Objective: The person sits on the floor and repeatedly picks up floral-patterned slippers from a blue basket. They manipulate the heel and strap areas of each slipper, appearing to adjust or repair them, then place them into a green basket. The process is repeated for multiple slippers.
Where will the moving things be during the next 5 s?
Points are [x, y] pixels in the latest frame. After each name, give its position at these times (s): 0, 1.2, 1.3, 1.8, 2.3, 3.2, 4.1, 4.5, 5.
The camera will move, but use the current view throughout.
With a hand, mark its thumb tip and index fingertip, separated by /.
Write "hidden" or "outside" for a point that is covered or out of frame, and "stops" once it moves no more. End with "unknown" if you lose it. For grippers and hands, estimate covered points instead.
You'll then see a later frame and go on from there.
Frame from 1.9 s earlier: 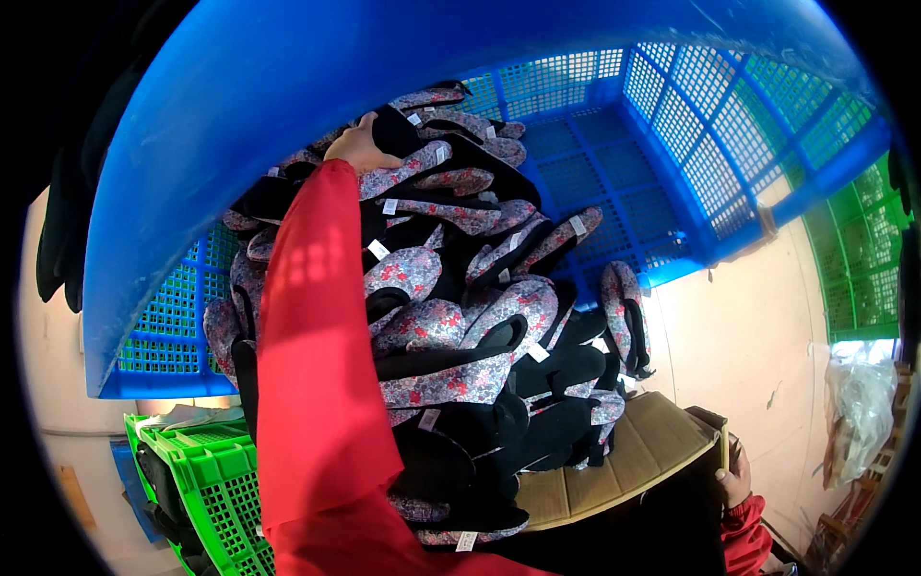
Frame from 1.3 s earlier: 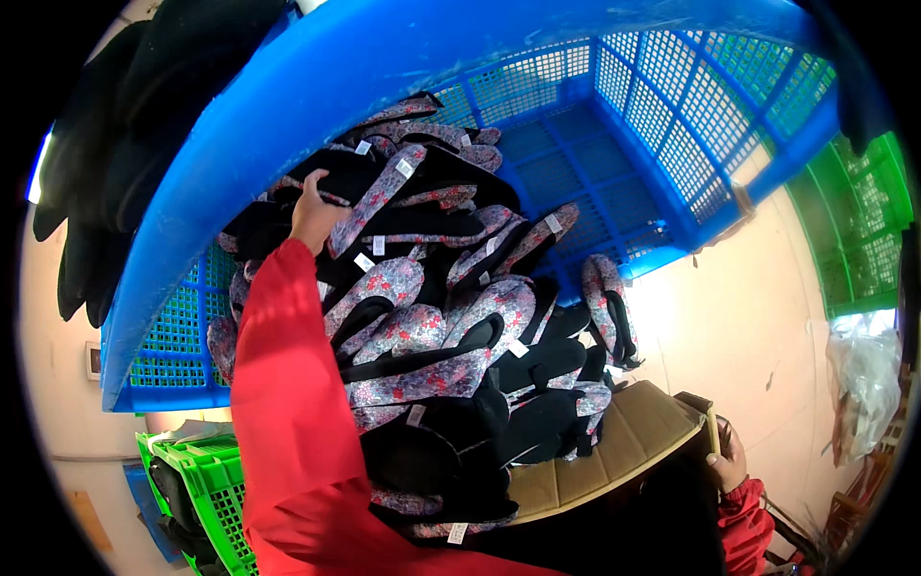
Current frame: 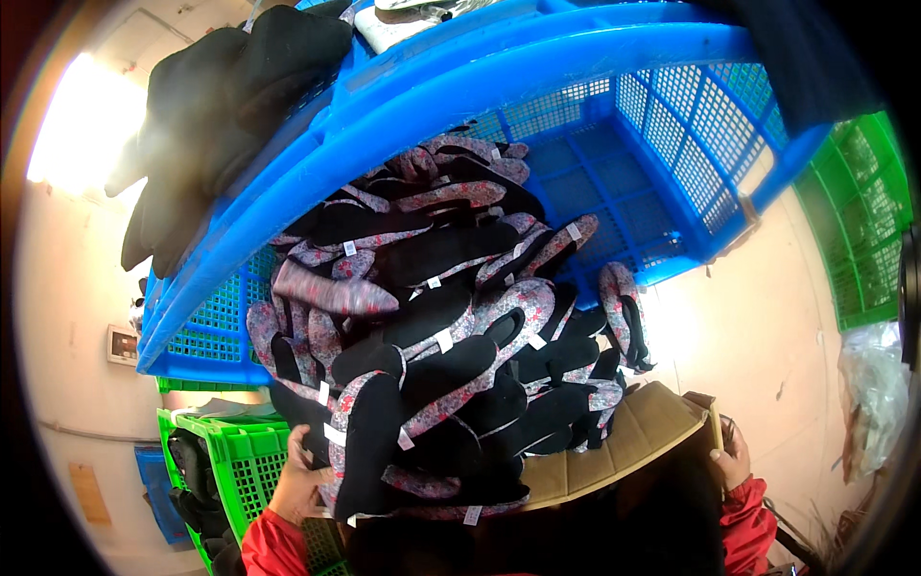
floral slipper with white tag: [363, 439] [407, 361] [407, 361] [407, 361] [407, 361] hidden hidden hidden hidden
nested pair of floral slippers: [623, 314] [623, 314] [623, 314] [626, 309] [660, 266] [341, 395] hidden hidden hidden
left hand: [339, 475]/[312, 424] [387, 406]/[376, 358] [415, 378]/[413, 323] [625, 324]/[627, 320] [652, 281]/[651, 271] [302, 408]/[312, 387] [353, 198]/[355, 183] [339, 211]/[336, 205] [340, 201]/[339, 197]

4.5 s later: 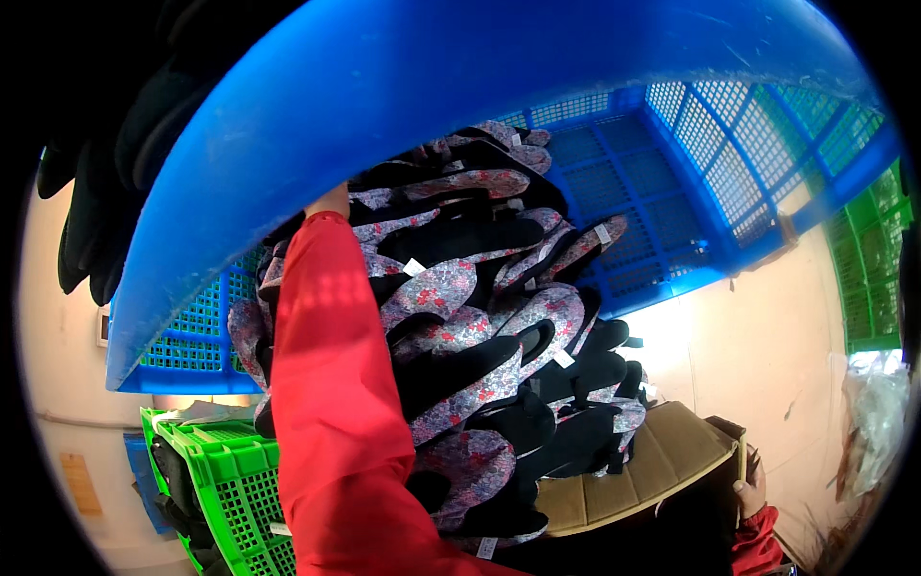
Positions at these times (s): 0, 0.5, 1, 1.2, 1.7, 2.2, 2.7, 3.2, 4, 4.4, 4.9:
floral slipper with black sole and bow: [468, 184] [468, 184] [468, 184] [468, 184] [468, 184] [468, 184] [468, 184] [468, 184] [496, 187] [504, 185] [506, 184]
bunch of floral slippers: [371, 209] [379, 212] [368, 221] [365, 239] [376, 340] [345, 308] stops
left hand: [339, 192]/[337, 185] [342, 181]/[340, 176] [330, 232]/[334, 224] [315, 272]/[316, 254] [318, 388]/[320, 354] [315, 325]/[320, 274] [454, 211]/[461, 169] [461, 193]/[471, 180] [457, 192]/[448, 180] [460, 191]/[453, 193] [464, 188]/[459, 189]

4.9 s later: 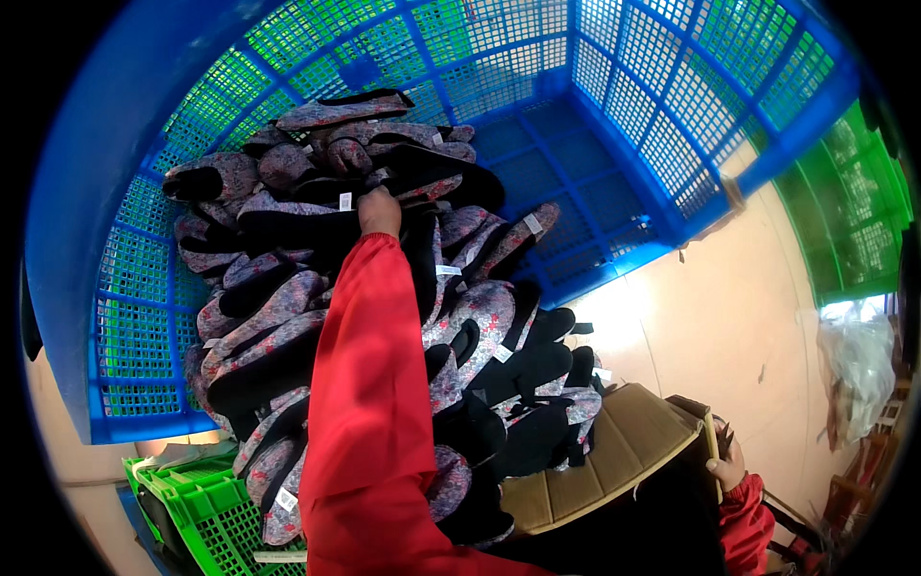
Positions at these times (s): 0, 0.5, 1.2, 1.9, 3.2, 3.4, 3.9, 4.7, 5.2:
floral slipper with black sole and bow: [427, 186] [446, 185] [486, 550] outside hidden hidden outside outside outside
small metal thread snips: [724, 439] [721, 441] [715, 435] [731, 427] outside outside outside outside outside
left hand: [388, 196]/[383, 197] [390, 217]/[391, 217] [377, 464]/[375, 442] [389, 478]/[384, 454] outside outside [428, 568]/[417, 556] [437, 494]/[425, 477] outside
right hand: [710, 465]/[709, 420] [708, 465]/[706, 422] [703, 456]/[699, 412] [717, 424]/[724, 403] outside outside outside outside/[619, 571] outside

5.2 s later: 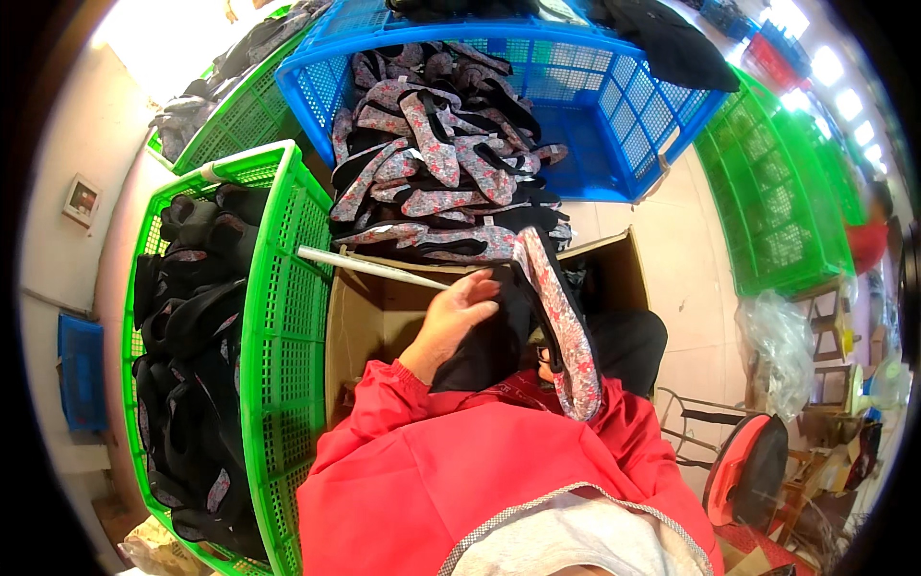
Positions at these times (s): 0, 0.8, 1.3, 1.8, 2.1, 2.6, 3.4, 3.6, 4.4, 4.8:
floral slipper with black sole and bow: [555, 323] [454, 379] [450, 387] [458, 380] [480, 374] [480, 375] [491, 372] [491, 374] [464, 388] [458, 386]
small metal thread snips: [574, 356] [539, 351] [523, 351] [527, 341] [550, 329] [539, 336] [548, 343] stops
left hand: [491, 304]/[487, 272] [476, 360]/[498, 323] [464, 348]/[469, 341] [485, 322]/[486, 317] [489, 327]/[492, 321] [486, 326]/[489, 324] [490, 365]/[483, 341] [499, 373]/[492, 348] [541, 428]/[546, 417] [538, 421]/[543, 412]
right hand: [572, 345]/[541, 333] [513, 360]/[513, 349] [498, 364]/[503, 348] [506, 354]/[507, 342] [529, 334]/[526, 325] [516, 349]/[511, 333] [522, 357]/[518, 338] stops

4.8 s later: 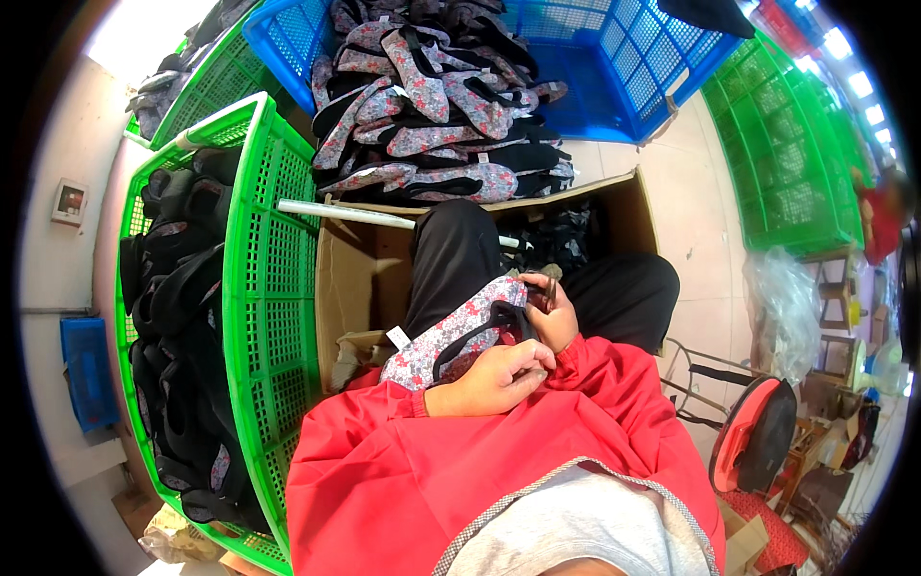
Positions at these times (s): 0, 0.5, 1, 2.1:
floral slipper with black sole and bow: [455, 337] [435, 331] [460, 341] [488, 337]
small metal thread snips: [550, 294] [551, 292] [552, 289] [566, 271]
left hand: [542, 377]/[548, 366] [544, 342]/[559, 319] [513, 296]/[516, 285] [528, 278]/[530, 275]
right hand: [521, 306]/[522, 280] [523, 291]/[523, 289] [536, 283]/[526, 282] [555, 280]/[548, 263]

